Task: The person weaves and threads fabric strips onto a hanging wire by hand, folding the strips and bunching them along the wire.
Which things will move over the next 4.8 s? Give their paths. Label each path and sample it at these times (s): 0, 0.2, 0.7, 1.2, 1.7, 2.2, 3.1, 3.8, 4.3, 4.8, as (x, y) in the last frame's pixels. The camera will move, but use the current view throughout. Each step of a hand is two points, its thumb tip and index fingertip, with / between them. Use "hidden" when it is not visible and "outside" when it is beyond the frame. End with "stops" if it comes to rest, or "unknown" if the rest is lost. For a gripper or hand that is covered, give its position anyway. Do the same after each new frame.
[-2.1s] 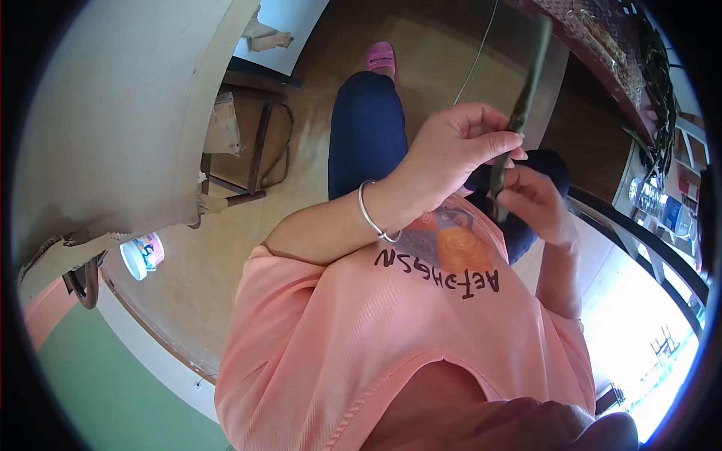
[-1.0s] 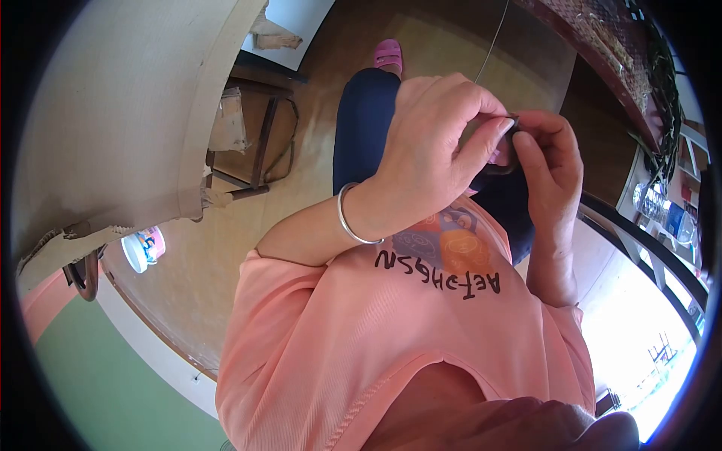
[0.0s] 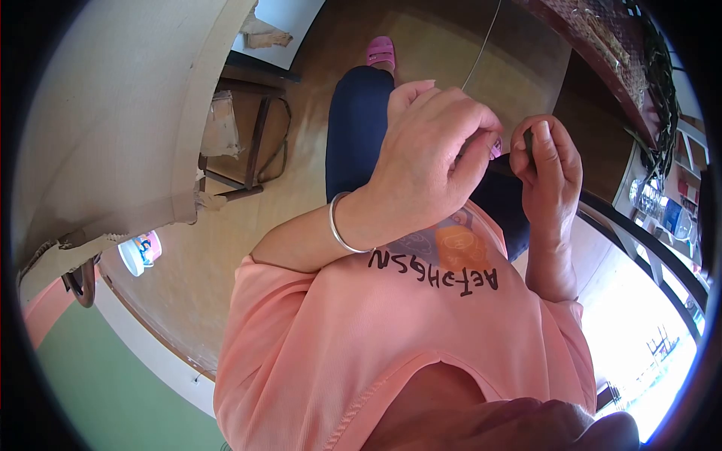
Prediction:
long green fabric tube: (528, 142) (529, 138) (508, 140) (497, 125) (495, 136) (486, 82) (493, 79) (506, 133) (546, 160) (517, 133)
small green fabric loop: hidden hidden hidden hidden hidden hidden outside (512, 84) (521, 124) (510, 125)
left hand: (480, 140)/(489, 137) (487, 148)/(492, 143) (490, 143)/(492, 140) (483, 130)/(487, 126) (482, 95)/(492, 91) outside outside (504, 87)/(517, 74) (503, 133)/(513, 108) (500, 139)/(510, 109)
right hand: (530, 131)/(515, 135) (538, 132)/(517, 131) (514, 141)/(509, 130) (509, 129)/(505, 114) (504, 122)/(497, 112) (521, 89)/(516, 85) (512, 91)/(507, 88) (538, 107)/(529, 101) (527, 138)/(526, 128) (517, 144)/(510, 135)

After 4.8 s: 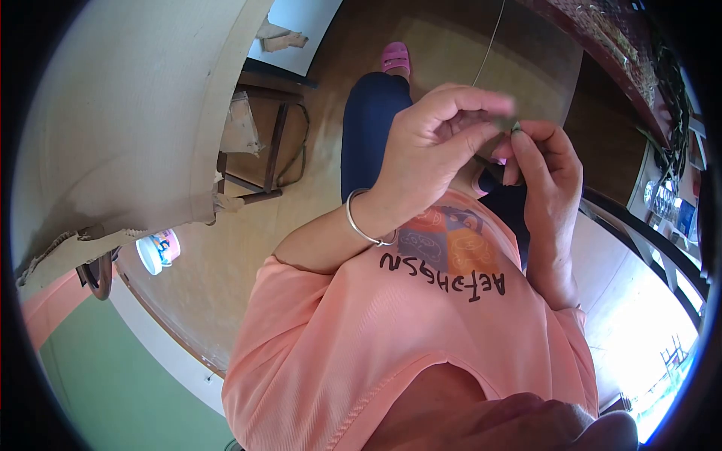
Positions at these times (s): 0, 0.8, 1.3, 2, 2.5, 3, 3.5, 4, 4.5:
long green fabric tube: (516, 131) (521, 121) (513, 125) (493, 158) (504, 173) (494, 185) (485, 190) (490, 184) (472, 158)
small green fabric loop: (504, 122) (501, 103) (506, 111) (507, 115) (512, 116) (504, 127) (511, 132) (516, 127) hidden
left hand: (495, 137)/(504, 105) (493, 114)/(502, 109) (496, 103)/(510, 115) (504, 109)/(510, 111) (517, 125)/(523, 120) (517, 143)/(520, 139) (523, 148)/(524, 144) (515, 147)/(521, 145) (464, 173)/(472, 174)
right hand: (515, 142)/(508, 133) (522, 130)/(515, 123) (518, 132)/(511, 128) (515, 137)/(514, 137) (519, 134)/(507, 134) (509, 151)/(502, 140) (509, 156)/(502, 151) (507, 155)/(505, 145) (479, 152)/(479, 147)

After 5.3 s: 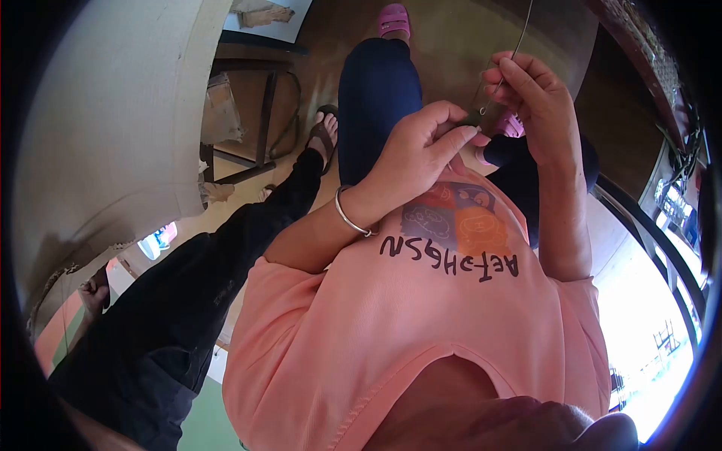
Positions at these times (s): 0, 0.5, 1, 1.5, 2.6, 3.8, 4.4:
long green fabric tube: (485, 118) (486, 118) (509, 76) (523, 26) outside (514, 49) (525, 49)
thin hooked metal wire: (516, 51) (517, 51) outside (527, 22) outside (523, 32) (526, 51)
left hand: (468, 134)/(467, 130) (474, 134)/(472, 134) (534, 24)/(533, 35) (514, 79)/(518, 96) (525, 2)/(542, 24) (526, 18)/(539, 37) (528, 81)/(517, 103)
right hand: (508, 64)/(493, 59) (508, 64)/(496, 59) (556, 61)/(533, 62) outside outside outside/(533, 3) (522, 7)/(503, 20)

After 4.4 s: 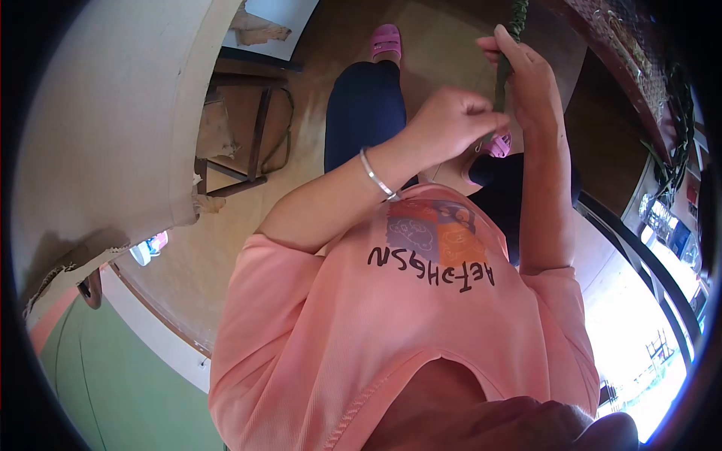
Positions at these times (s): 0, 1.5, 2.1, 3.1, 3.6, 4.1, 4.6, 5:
long green fabric tube: (502, 77) (521, 17) (521, 15) (519, 15) (516, 21) (507, 40) (507, 46) (505, 47)
light blue fabric strip: hidden hidden hidden hidden (419, 112) (452, 140) (460, 136) (445, 160)
thin hooked metal wire: (502, 79) (514, 51) (512, 50) (507, 50) (507, 56) (494, 88) (491, 95) (490, 95)
right hand: (502, 35)/(484, 47) (508, 90)/(495, 91) (502, 88)/(489, 87) (501, 83)/(483, 82) (501, 85)/(485, 82) (496, 85)/(481, 82) (493, 87)/(483, 87) (493, 88)/(483, 90)

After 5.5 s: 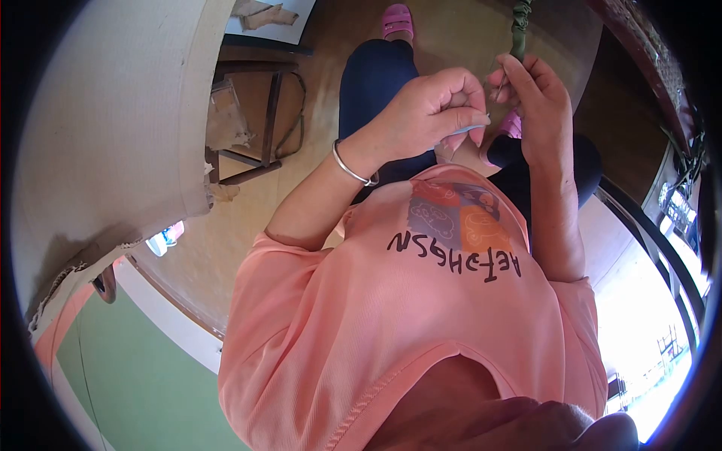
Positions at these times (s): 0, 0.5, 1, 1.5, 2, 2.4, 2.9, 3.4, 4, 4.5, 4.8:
long green fabric tube: (520, 23) (522, 19) (499, 34) (474, 24) (499, 41) (512, 49) (527, 63) (512, 71) (493, 58) (507, 69) (503, 54)
light blue fabric strip: (465, 130) (465, 129) (441, 124) (430, 107) (468, 114) (481, 123) (497, 134) (475, 149) (452, 151) (477, 147) (474, 137)
thin hooked metal wire: (508, 72) (506, 66) (490, 39) (459, 23) (488, 43) (507, 54) (524, 70) (506, 87) (480, 79) (503, 75) (498, 60)
left hand: (480, 118)/(474, 111) (473, 117)/(473, 114) (467, 115)/(470, 119) (445, 105)/(451, 111) (468, 122)/(473, 126) (480, 131)/(484, 137) (494, 143)/(499, 146) (465, 176)/(470, 185) (438, 188)/(453, 200) (458, 136)/(460, 135) (456, 122)/(456, 122)
right hand: (510, 65)/(500, 70) (509, 61)/(500, 62) (497, 67)/(481, 78) (467, 66)/(447, 71) (486, 75)/(467, 75) (499, 90)/(481, 88) (508, 105)/(494, 108) (486, 122)/(474, 132) (478, 105)/(450, 116) (503, 107)/(485, 113) (496, 102)/(484, 108)

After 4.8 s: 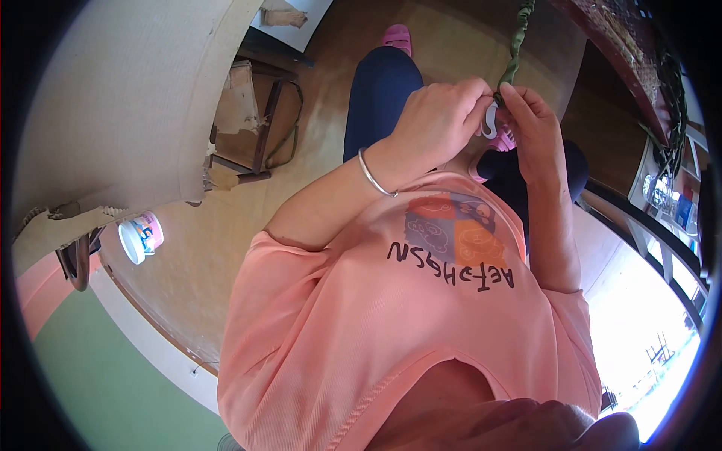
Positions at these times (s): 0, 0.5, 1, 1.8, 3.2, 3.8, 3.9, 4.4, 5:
long green fabric tube: (516, 50) (515, 81) (517, 83) (507, 68) (365, 211) (316, 249) (317, 242) (327, 219) (405, 174)
light blue fabric strip: (491, 120) (492, 159) (478, 196) (444, 176) (288, 314) (420, 113) (423, 107) (416, 125) (441, 112)
thin hooked metal wire: (516, 50) (520, 62) (521, 61) (519, 42) (518, 32) (492, 31) stops
left hand: (477, 104)/(477, 104) (478, 153)/(478, 150) (461, 190)/(481, 185) (404, 239)/(426, 235) (270, 333)/(284, 334) (265, 326)/(279, 329) (261, 325)/(274, 327) (234, 262)/(261, 254) (431, 118)/(439, 141)
right hand: (509, 89)/(497, 97) (505, 104)/(488, 115) (503, 108)/(486, 115) (483, 96)/(466, 98) (433, 83)/(395, 108) (344, 174)/(326, 191) (359, 162)/(333, 183) (354, 174)/(342, 195) (404, 169)/(412, 177)

